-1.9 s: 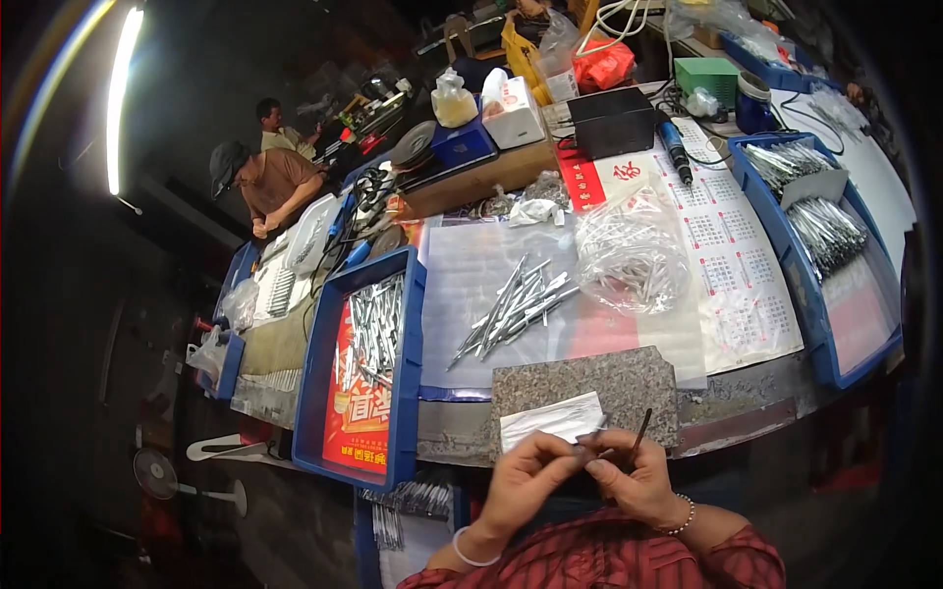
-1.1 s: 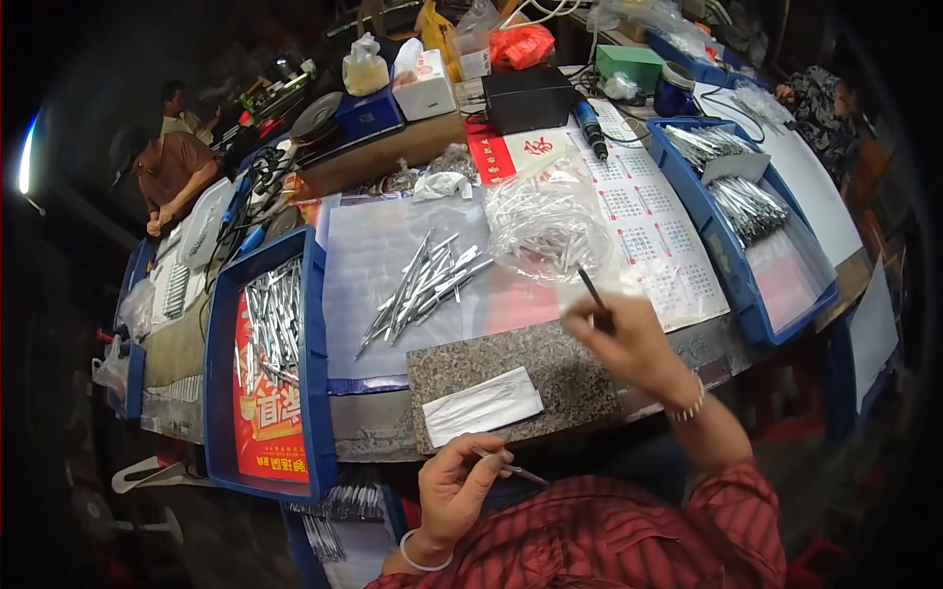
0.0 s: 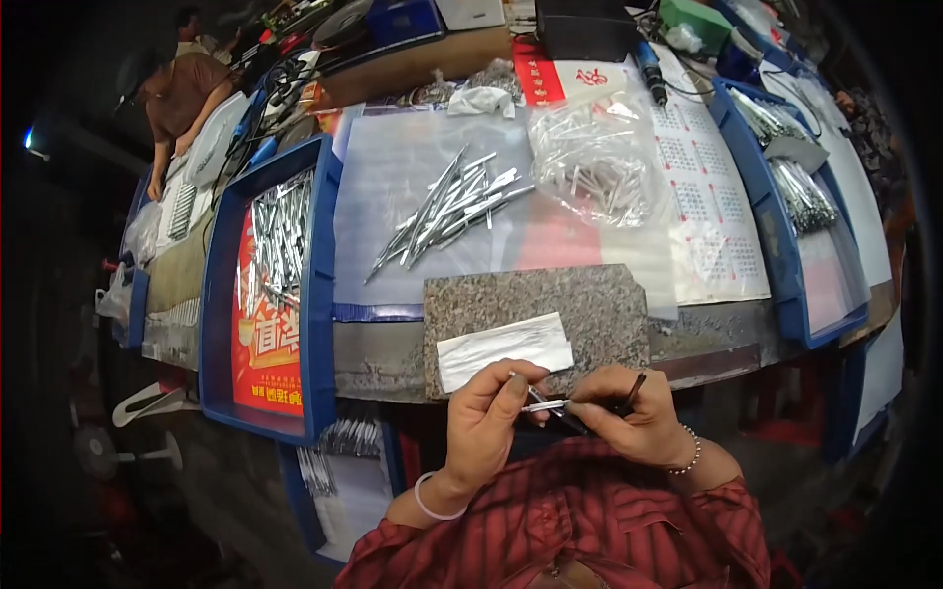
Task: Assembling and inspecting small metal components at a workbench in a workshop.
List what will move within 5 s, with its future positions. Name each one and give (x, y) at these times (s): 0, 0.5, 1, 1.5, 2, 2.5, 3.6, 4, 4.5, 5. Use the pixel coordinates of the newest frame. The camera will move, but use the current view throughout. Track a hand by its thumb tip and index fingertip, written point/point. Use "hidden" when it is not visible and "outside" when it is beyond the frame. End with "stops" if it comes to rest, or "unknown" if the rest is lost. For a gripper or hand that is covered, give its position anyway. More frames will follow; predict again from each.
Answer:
small dark metal hammer: (632, 395) (624, 437) (612, 459) (574, 479) (584, 464) (624, 408) (506, 420) (495, 420) (581, 373) (596, 372)
silver metal tweezers: (547, 403) (541, 414) (540, 415) (529, 414) (533, 423) (503, 366) (462, 380) (472, 378) (485, 375) (502, 423)
small white plastic insert: (547, 405) (542, 401) (534, 403) (522, 408) hidden hidden hidden hidden hidden hidden
left hand: (514, 383)/(538, 371) (502, 390)/(525, 381) (494, 387)/(521, 378) (490, 390)/(509, 386) (508, 429)/(514, 416) (477, 387)/(481, 369) (453, 390)/(449, 373) (448, 394)/(449, 376) (447, 386)/(445, 378) (458, 433)/(453, 429)
right hand: (579, 412)/(576, 402) (575, 424)/(567, 406) (567, 430)/(560, 409) (554, 444)/(544, 423) (565, 432)/(565, 415) (584, 401)/(567, 364) (447, 404)/(467, 387) (439, 410)/(456, 389) (526, 369)/(532, 353) (555, 408)/(543, 400)

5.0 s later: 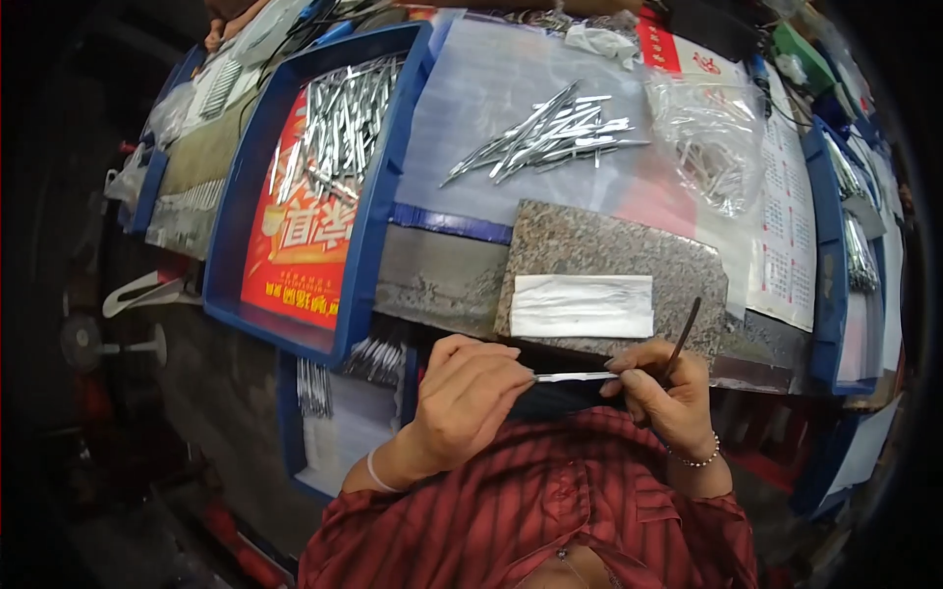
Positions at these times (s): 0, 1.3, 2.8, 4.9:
small dark metal hammer: (678, 346) (538, 405) (675, 387) (721, 387)
silver metal tweezers: (572, 377) (307, 404) hidden hidden
left hand: (518, 378)/(521, 373) (306, 410)/(306, 406) (457, 217)/(454, 189) outside
right hand: (628, 373)/(616, 362) (527, 421)/(524, 408) (655, 391)/(657, 372) (663, 403)/(662, 384)

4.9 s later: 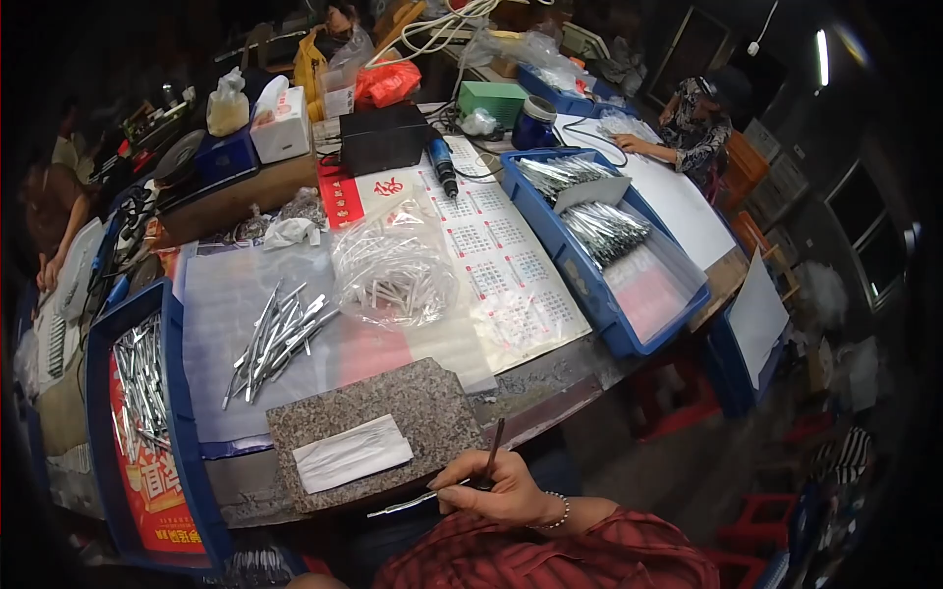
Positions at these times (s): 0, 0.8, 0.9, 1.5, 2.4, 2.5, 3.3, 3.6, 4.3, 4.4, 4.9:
small dark metal hammer: (492, 454) (479, 456) (467, 464) (357, 309) (476, 504) (474, 506) (452, 543) (463, 548) (471, 467) (413, 447) (378, 460)
silver metal tweezers: (410, 504) (384, 505) (377, 505) (358, 528) (400, 498) (401, 498) (393, 502) (404, 507) (355, 461) (359, 463) (342, 470)
right hand: (445, 496)/(433, 484) (431, 503)/(417, 491) (426, 492)/(415, 481) (388, 309)/(383, 304) (447, 508)/(421, 488) (445, 508)/(419, 488) (432, 523)/(402, 501) (443, 512)/(417, 501) (435, 472)/(430, 463) (364, 459)/(364, 447) (331, 476)/(342, 464)

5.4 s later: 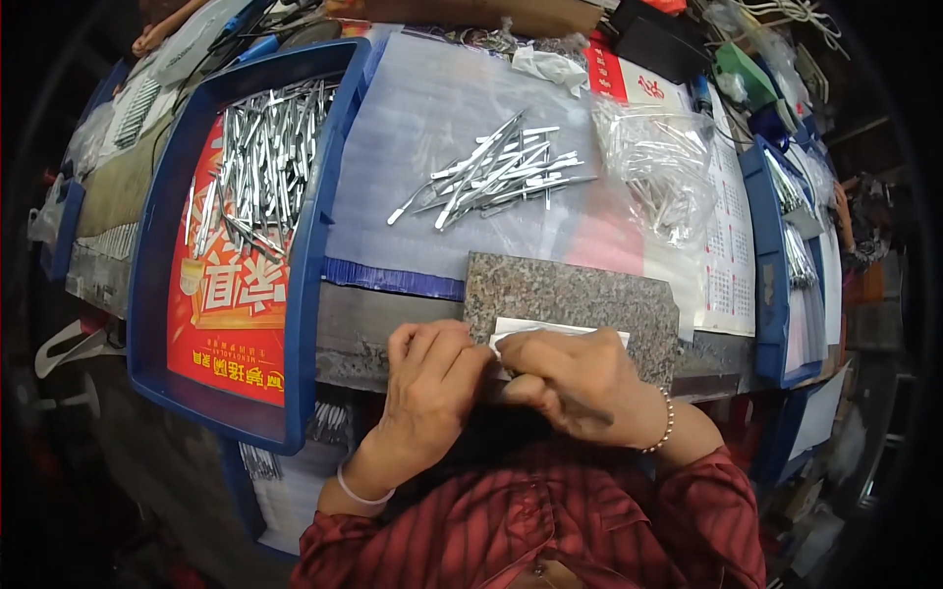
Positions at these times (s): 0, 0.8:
small dark metal hammer: (575, 402) (643, 445)
right hand: (503, 391)/(531, 373) (567, 412)/(545, 378)

